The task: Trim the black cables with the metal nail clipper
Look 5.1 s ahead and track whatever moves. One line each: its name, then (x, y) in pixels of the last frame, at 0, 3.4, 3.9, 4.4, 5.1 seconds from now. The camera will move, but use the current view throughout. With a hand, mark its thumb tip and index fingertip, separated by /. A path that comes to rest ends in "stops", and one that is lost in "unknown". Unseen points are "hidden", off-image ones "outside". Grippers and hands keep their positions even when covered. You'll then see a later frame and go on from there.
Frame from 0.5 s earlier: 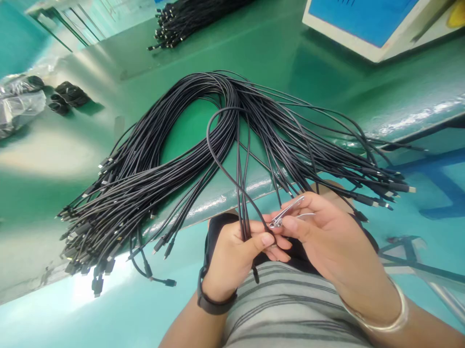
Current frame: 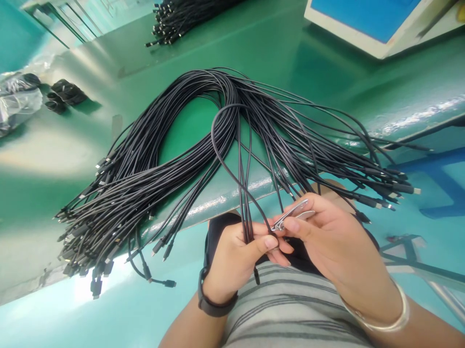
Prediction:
metal nail clipper: (288, 217) hidden hidden (273, 226) (272, 226)
a few black cables: (245, 189) hidden hidden (230, 200) (235, 193)

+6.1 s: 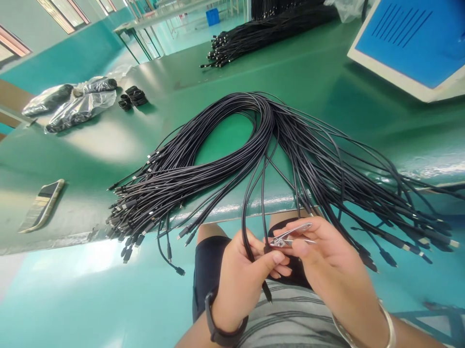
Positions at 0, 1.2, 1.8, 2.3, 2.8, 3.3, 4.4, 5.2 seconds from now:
metal nail clipper: (288, 237) (323, 243) (282, 252) (285, 255) (287, 256) (293, 252) (285, 252) (280, 256)
a few black cables: (255, 198) (260, 209) (255, 217) (260, 214) (262, 214) (247, 216) (253, 215) (252, 214)
left hand: (285, 250)/(263, 255) (271, 258)/(286, 257) (284, 273)/(267, 276) (285, 277)/(264, 283) (286, 275)/(267, 282) (285, 271)/(261, 270) (279, 275)/(286, 281) (266, 277)/(282, 287)
right hand: (292, 235)/(287, 233) (314, 246)/(310, 237) (286, 252)/(282, 245) (290, 253)/(286, 248) (289, 253)/(287, 252) (294, 250)/(292, 245) (287, 250)/(284, 246) (283, 253)/(279, 248)

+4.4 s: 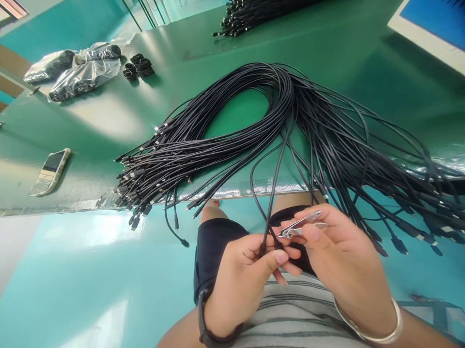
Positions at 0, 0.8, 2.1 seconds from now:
left hand: (288, 249)/(295, 255) (275, 249)/(291, 260) (273, 241)/(278, 250)

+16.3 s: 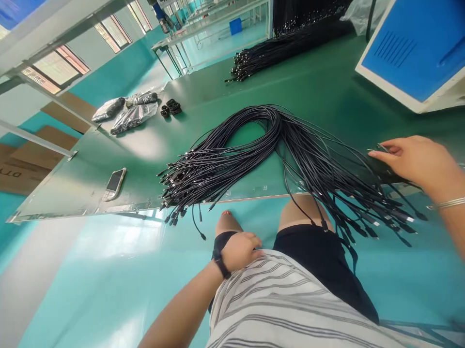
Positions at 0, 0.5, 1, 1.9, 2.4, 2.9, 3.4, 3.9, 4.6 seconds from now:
metal nail clipper: (383, 149) (369, 168) (346, 199) (254, 219) (245, 213) (234, 212) (242, 219) (249, 221) (265, 243)
bunch of black cables: hidden hidden (243, 163) (244, 173) (243, 181) (243, 178) (246, 182) (244, 187) (250, 197)
left hand: (266, 254)/(261, 248) (228, 187)/(209, 174) (227, 183)/(225, 175) (236, 203)/(225, 192) (233, 196)/(226, 200) (211, 215)/(208, 200) (208, 224)/(206, 230) unknown

